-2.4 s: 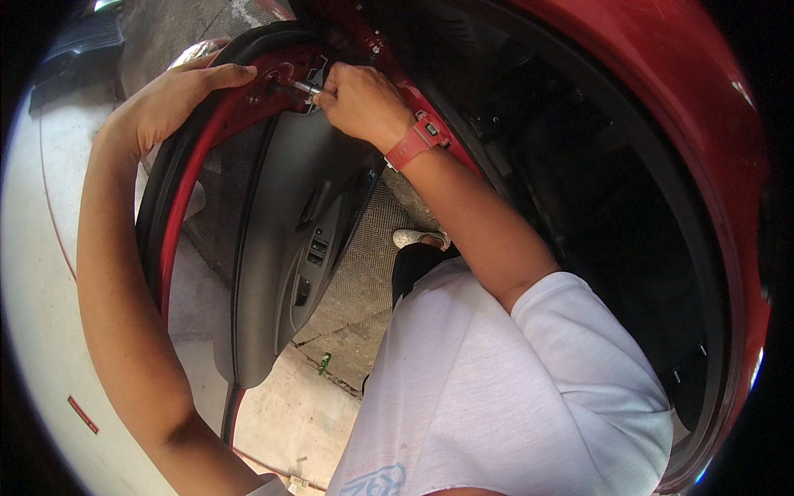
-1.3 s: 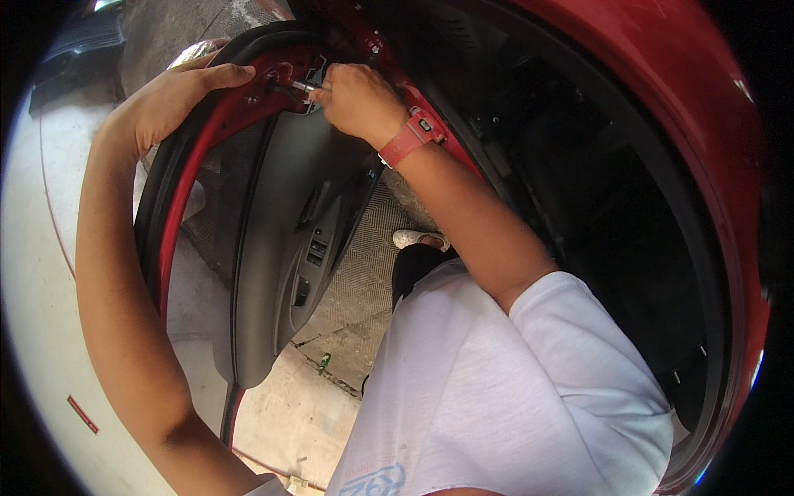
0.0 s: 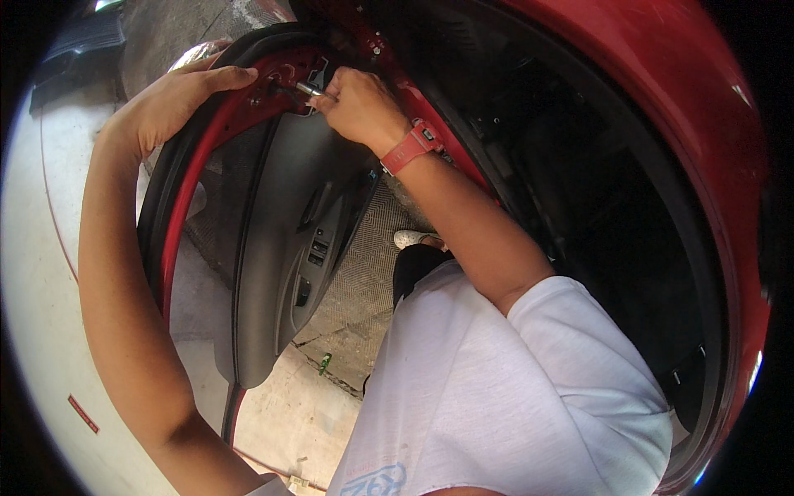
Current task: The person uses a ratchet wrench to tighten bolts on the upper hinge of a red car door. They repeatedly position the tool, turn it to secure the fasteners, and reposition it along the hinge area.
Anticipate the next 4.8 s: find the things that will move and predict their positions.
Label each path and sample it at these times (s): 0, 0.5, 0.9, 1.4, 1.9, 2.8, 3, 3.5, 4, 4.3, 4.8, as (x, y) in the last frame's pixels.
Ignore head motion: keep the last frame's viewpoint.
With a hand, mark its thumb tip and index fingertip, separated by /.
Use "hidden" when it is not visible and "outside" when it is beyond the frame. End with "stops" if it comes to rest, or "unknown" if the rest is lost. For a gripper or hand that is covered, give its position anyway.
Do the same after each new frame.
chrome ratchet wrench with socket: (318, 94) (321, 93) (340, 96) (491, 181) (589, 180) (496, 174) (437, 156) (333, 98) (322, 99) stops
red car door: (263, 229) (264, 228) (261, 226) (264, 215) (260, 214) (261, 218) (265, 211) stops
left hand: (248, 73)/(237, 67) (247, 73)/(239, 69) (247, 73)/(237, 64) (243, 64)/(237, 65) (277, 38)/(271, 48) (263, 64)/(257, 69) (259, 73)/(249, 70) (256, 82)/(244, 65) (255, 83)/(255, 65) stops
right hand: (312, 101)/(334, 96) (317, 101)/(337, 96) (336, 106)/(350, 103) (488, 186)/(491, 181) (588, 184)/(591, 177) (507, 189)/(507, 181) (450, 167)/(449, 158) (345, 99)/(355, 108) (331, 98)/(347, 106) (327, 97)/(341, 102) (319, 108)/(335, 106)

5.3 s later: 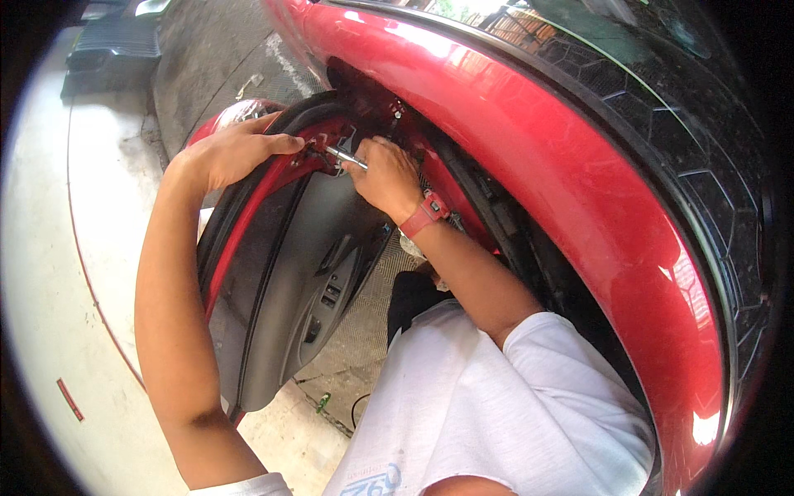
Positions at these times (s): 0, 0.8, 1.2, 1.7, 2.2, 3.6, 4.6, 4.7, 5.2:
chrome ratchet wrench with socket: (351, 159) (344, 157) (348, 159) (338, 157) (373, 156) (394, 157) stops
red car door: (288, 257) (289, 256) (289, 255) (239, 276) stops
left hand: (298, 145)/(290, 124) (301, 143)/(295, 123) (299, 142)/(291, 126) (280, 128)/(260, 104) (340, 183)/(347, 162) (347, 157)/(358, 164) (345, 153)/(355, 137) (346, 154)/(357, 138) (343, 153)/(350, 140)
right hand: (345, 165)/(360, 163) (347, 165)/(361, 158) (342, 162)/(358, 155) (344, 161)/(354, 159) (361, 157)/(375, 157) (376, 147)/(378, 149) (368, 147)/(380, 147) stops

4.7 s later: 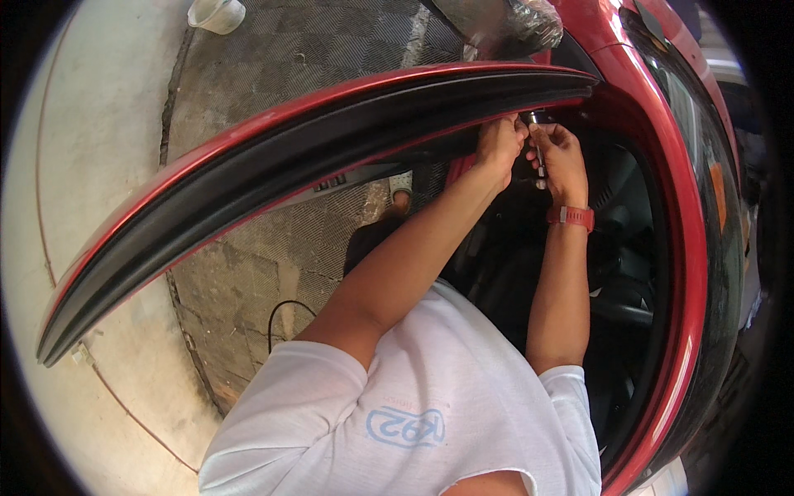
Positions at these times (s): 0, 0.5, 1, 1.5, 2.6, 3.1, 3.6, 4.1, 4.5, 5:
left hand: (514, 107)/(526, 107) (519, 106)/(531, 106) (517, 99)/(521, 99) (505, 69)/(503, 79) (478, 46)/(480, 50) (472, 31)/(474, 38) (480, 31)/(478, 31) (487, 34)/(485, 38) stops
right hand: (531, 124)/(531, 133) (533, 124)/(533, 132) (538, 129)/(538, 138) (538, 133)/(538, 142) (532, 142)/(532, 151) stops

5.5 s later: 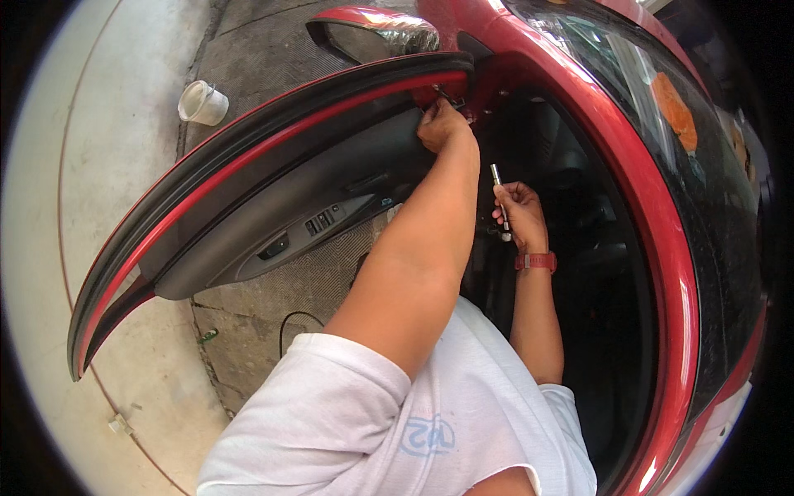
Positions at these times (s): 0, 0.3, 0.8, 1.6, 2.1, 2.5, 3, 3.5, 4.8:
chrome ratchet wrench with socket: (501, 203) (501, 202) (477, 148) (457, 140) (461, 148) (454, 144) (448, 132) stops
left hand: (440, 99)/(441, 103) (444, 107)/(444, 106) (444, 107)/(448, 111) (444, 107)/(448, 111) (452, 109)/(450, 106) (443, 106)/(443, 103) (435, 135)/(435, 138) (452, 120)/(449, 127) (446, 123)/(447, 132)
right hand: (495, 186)/(498, 193) (495, 186)/(498, 193) (470, 137)/(471, 144) (448, 125)/(454, 132) (450, 131)/(458, 133) (459, 139)/(447, 154) (448, 139)/(453, 144) (453, 158)/(472, 148) (458, 172)/(467, 157)

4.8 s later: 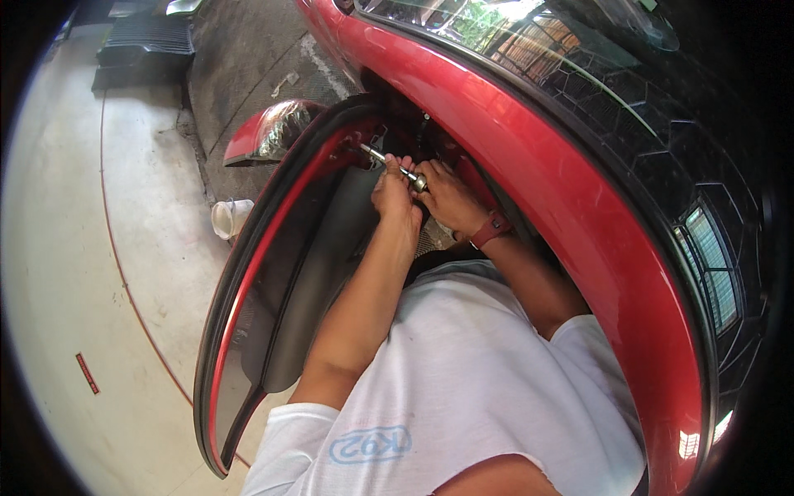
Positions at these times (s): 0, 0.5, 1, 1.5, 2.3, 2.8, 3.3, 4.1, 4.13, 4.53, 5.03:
chrome ratchet wrench with socket: (397, 166) (398, 164) (398, 164) (387, 156) (388, 157) (383, 156) (387, 159) (389, 162) (389, 161) (384, 157) (384, 157)
left hand: (385, 155)/(400, 156) (387, 154)/(404, 151) (385, 157)/(403, 152) (393, 164)/(406, 153) (408, 167)/(427, 160) (406, 163)/(428, 159) stops
right hand: (423, 191)/(422, 173) (420, 189)/(421, 169) (416, 188)/(422, 167) (385, 158)/(399, 160) (382, 156)/(395, 155) (381, 164)/(395, 156) (381, 163)/(394, 156) (382, 166)/(392, 162) (381, 164)/(391, 162) (384, 159)/(392, 158) (387, 159)/(396, 158)

